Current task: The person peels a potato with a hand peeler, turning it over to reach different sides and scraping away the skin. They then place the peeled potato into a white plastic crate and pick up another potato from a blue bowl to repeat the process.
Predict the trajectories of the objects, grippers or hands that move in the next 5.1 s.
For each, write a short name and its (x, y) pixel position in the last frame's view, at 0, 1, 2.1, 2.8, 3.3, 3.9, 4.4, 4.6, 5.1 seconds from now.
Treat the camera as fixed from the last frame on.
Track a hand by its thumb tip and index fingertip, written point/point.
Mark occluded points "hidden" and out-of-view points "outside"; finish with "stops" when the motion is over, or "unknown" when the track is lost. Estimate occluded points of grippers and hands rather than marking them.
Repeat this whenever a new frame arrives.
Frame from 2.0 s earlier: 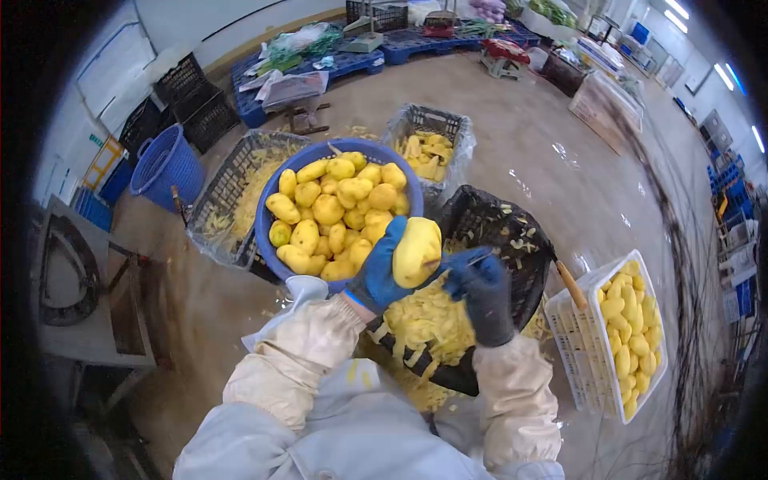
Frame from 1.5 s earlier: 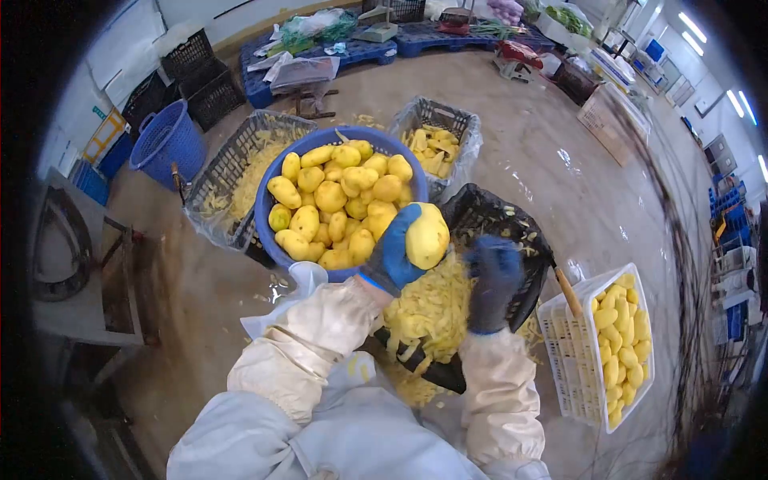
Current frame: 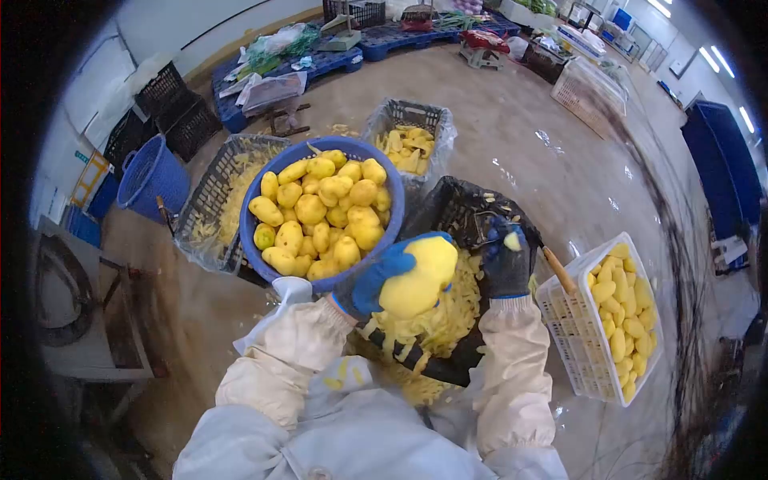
large oval potato: (419, 276) (415, 265) (413, 255) (417, 268) (424, 275) (416, 272) (412, 260) (418, 265) (424, 271)
metal hand peeler: (486, 228) (485, 227) (433, 251) (466, 234) (480, 231) (492, 227) (483, 227) (476, 234) (499, 229)
left hand: (408, 247)/(442, 242) (405, 240)/(434, 234) (404, 226)/(432, 222) (418, 237)/(441, 239) (426, 261)/(444, 232) (410, 241)/(444, 232) (396, 220)/(438, 231) (404, 230)/(441, 246) (418, 249)/(451, 246)
right hand: (486, 224)/(486, 223) (482, 224)/(484, 226) (448, 243)/(445, 245) (479, 230)/(479, 232) (485, 228)/(480, 227) (491, 234)/(487, 233) (506, 223)/(495, 224) (498, 227)/(490, 232) (521, 223)/(512, 224)

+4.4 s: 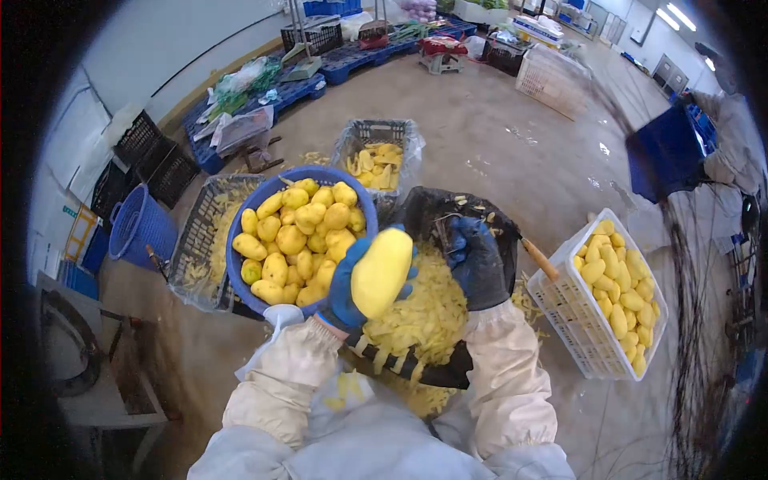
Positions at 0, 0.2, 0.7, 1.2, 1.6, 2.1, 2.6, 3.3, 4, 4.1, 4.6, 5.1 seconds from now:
large oval potato: (382, 272) (392, 277) (393, 281) (398, 288) (383, 253) (397, 246) (392, 241) (369, 251) (366, 251) (365, 251) (365, 253) (374, 253)
metal hand peeler: (446, 229) (439, 238) (463, 229) (451, 240) (467, 252) (468, 258) (453, 237) (437, 252) (430, 254) (430, 253) (441, 254) (456, 259)
left hand: (360, 237)/(403, 241) (371, 246)/(410, 255) (381, 261)/(417, 253) (397, 307)/(406, 244) (360, 233)/(399, 232) (374, 228)/(406, 226) (368, 225)/(396, 221) (344, 235)/(368, 230) (343, 237)/(366, 229) (341, 237)/(365, 229) (343, 236)/(366, 230) (354, 237)/(378, 231)
right hand: (469, 221)/(458, 224) (459, 227)/(453, 233) (484, 218)/(475, 221) (466, 234)/(460, 238) (487, 240)/(478, 243) (486, 247)/(479, 252) (471, 232)/(466, 234) (448, 240)/(445, 244) (447, 241)/(443, 246) (447, 241)/(444, 248) (455, 243)/(452, 248) (472, 247)/(470, 257)

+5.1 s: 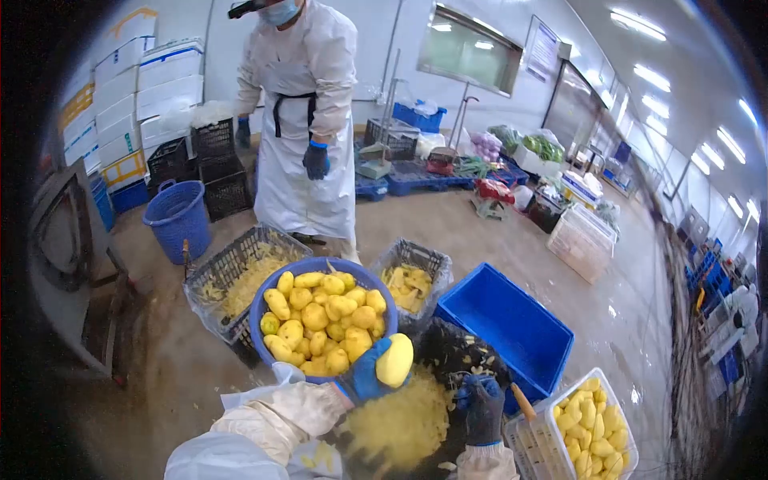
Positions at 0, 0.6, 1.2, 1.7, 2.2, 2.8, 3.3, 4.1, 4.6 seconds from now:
large oval potato: (394, 360) (416, 359) (502, 327) (512, 349) stops
small round potato: (364, 317) (364, 317) (364, 317) hidden hidden (390, 356) (388, 368) (371, 352) (368, 355)
metal hand peeler: (458, 384) (498, 390) (521, 387) (483, 387) (487, 378) (450, 369) (429, 353) (383, 360) (391, 355)
left hand: (384, 342)/(404, 344) (431, 344)/(444, 348) (497, 332)/(499, 330) (358, 320)/(348, 301) (367, 323)/(360, 300) (380, 336)/(397, 343) (382, 346)/(401, 355) (361, 332)/(382, 342) (368, 346)/(381, 344)
right hand: (474, 378)/(470, 385) (513, 385)/(509, 388) (536, 380)/(530, 382) (493, 382)/(488, 383) (499, 376)/(492, 379) (465, 367)/(457, 369) (437, 350)/(435, 351) (385, 362)/(388, 358) (411, 349)/(409, 350)

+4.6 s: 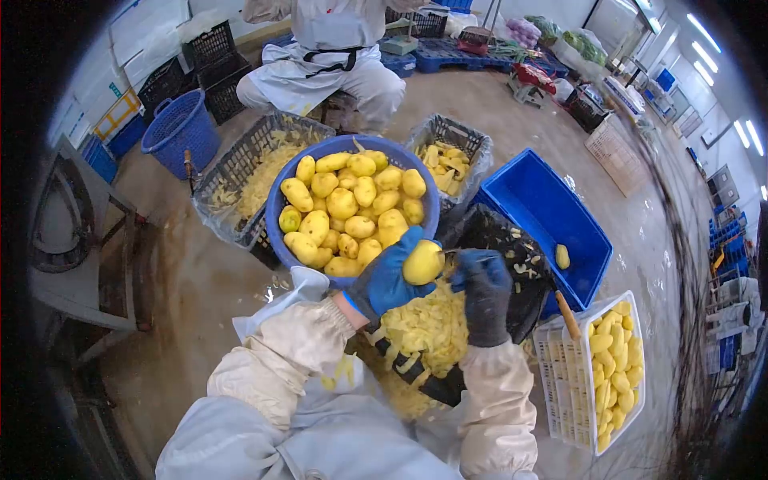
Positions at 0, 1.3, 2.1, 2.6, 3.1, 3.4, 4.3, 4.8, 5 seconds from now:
small round potato: (422, 263) (429, 254) (430, 263) (430, 252) (428, 263) (438, 260) (436, 274) (438, 254) (438, 266)
metal hand peeler: (450, 262) (462, 265) (493, 252) (453, 258) (429, 270) (446, 262) (473, 256) (464, 262) (446, 263)
left hand: (422, 251)/(436, 247) (417, 227)/(441, 237) (420, 233)/(443, 245) (434, 248)/(444, 240) (424, 234)/(449, 247) (424, 227)/(455, 242) (450, 278)/(457, 248) (439, 246)/(452, 246) (444, 266)/(451, 247)
right hand: (475, 255)/(471, 256) (479, 260)/(482, 258) (501, 250)/(493, 251) (487, 254)/(486, 253) (449, 268)/(451, 262) (473, 256)/(470, 256) (494, 253)/(487, 255) (479, 259)/(475, 262) (468, 259)/(465, 261)

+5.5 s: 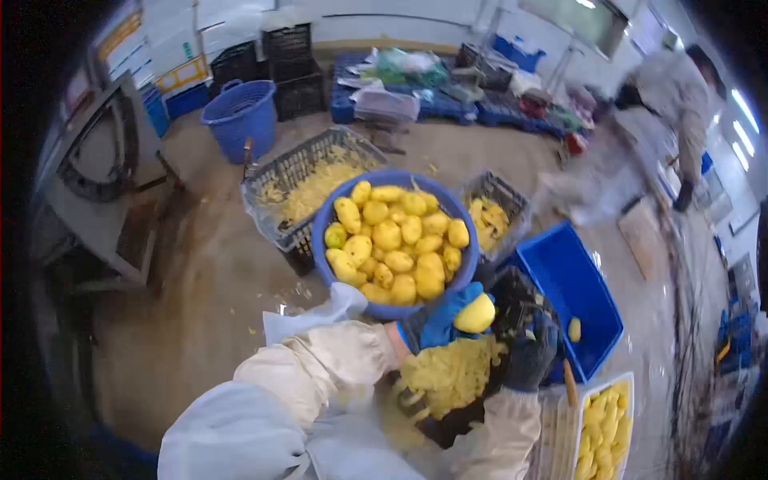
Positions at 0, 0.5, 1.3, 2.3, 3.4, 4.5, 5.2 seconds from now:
small round potato: (474, 313) (459, 307) (453, 301) (456, 303) (458, 315) (455, 302) (451, 307)
metal hand peeler: (526, 314) (516, 315) (516, 314) (502, 313) (507, 317) (475, 314) (475, 316)
left hand: (476, 287)/(486, 303) (472, 289)/(487, 300) (480, 291)/(488, 294) (473, 285)/(486, 292) (482, 312)/(492, 307) stops
right hand: (519, 321)/(522, 315) (531, 316)/(527, 317) (532, 316)/(527, 316) (520, 316)/(516, 313) (524, 316)/(518, 313) (513, 314)/(508, 315) (493, 316)/(491, 315)

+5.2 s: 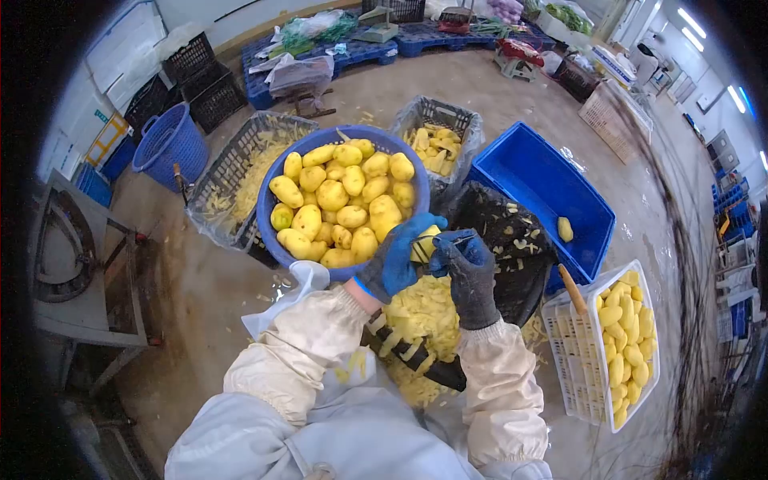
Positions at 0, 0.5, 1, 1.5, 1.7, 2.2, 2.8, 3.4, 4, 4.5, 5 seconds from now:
small round potato: (425, 244) (421, 248) (424, 246) (562, 152) (543, 218) stops
long yellow potato: (385, 216) (385, 216) (385, 216) (385, 216) (385, 216) (394, 209) (431, 234) (433, 264) (433, 259) (442, 266) (447, 240)
metal hand peeler: (427, 247) (489, 230) (509, 249) (546, 262) (554, 268) (530, 258) (414, 269) (486, 235) (455, 256) (475, 251) (459, 259)
left hand: (433, 233)/(447, 220) (421, 230)/(451, 224) (421, 218)/(451, 235) (441, 179)/(452, 168) (384, 190)/(371, 187) (407, 218)/(376, 195) (413, 211)/(442, 215) (431, 233)/(461, 242) (436, 235)/(459, 245) (438, 239)/(466, 245) (432, 235)/(453, 233)
right hand: (446, 241)/(445, 241) (496, 229)/(490, 229) (529, 247)/(523, 243) (568, 264)/(563, 254) (577, 272)/(571, 261) (554, 258)/(547, 253) (431, 260)/(436, 256) (492, 230)/(488, 233) (487, 242)/(484, 243) (493, 244)/(489, 247) (480, 249)/(479, 251)

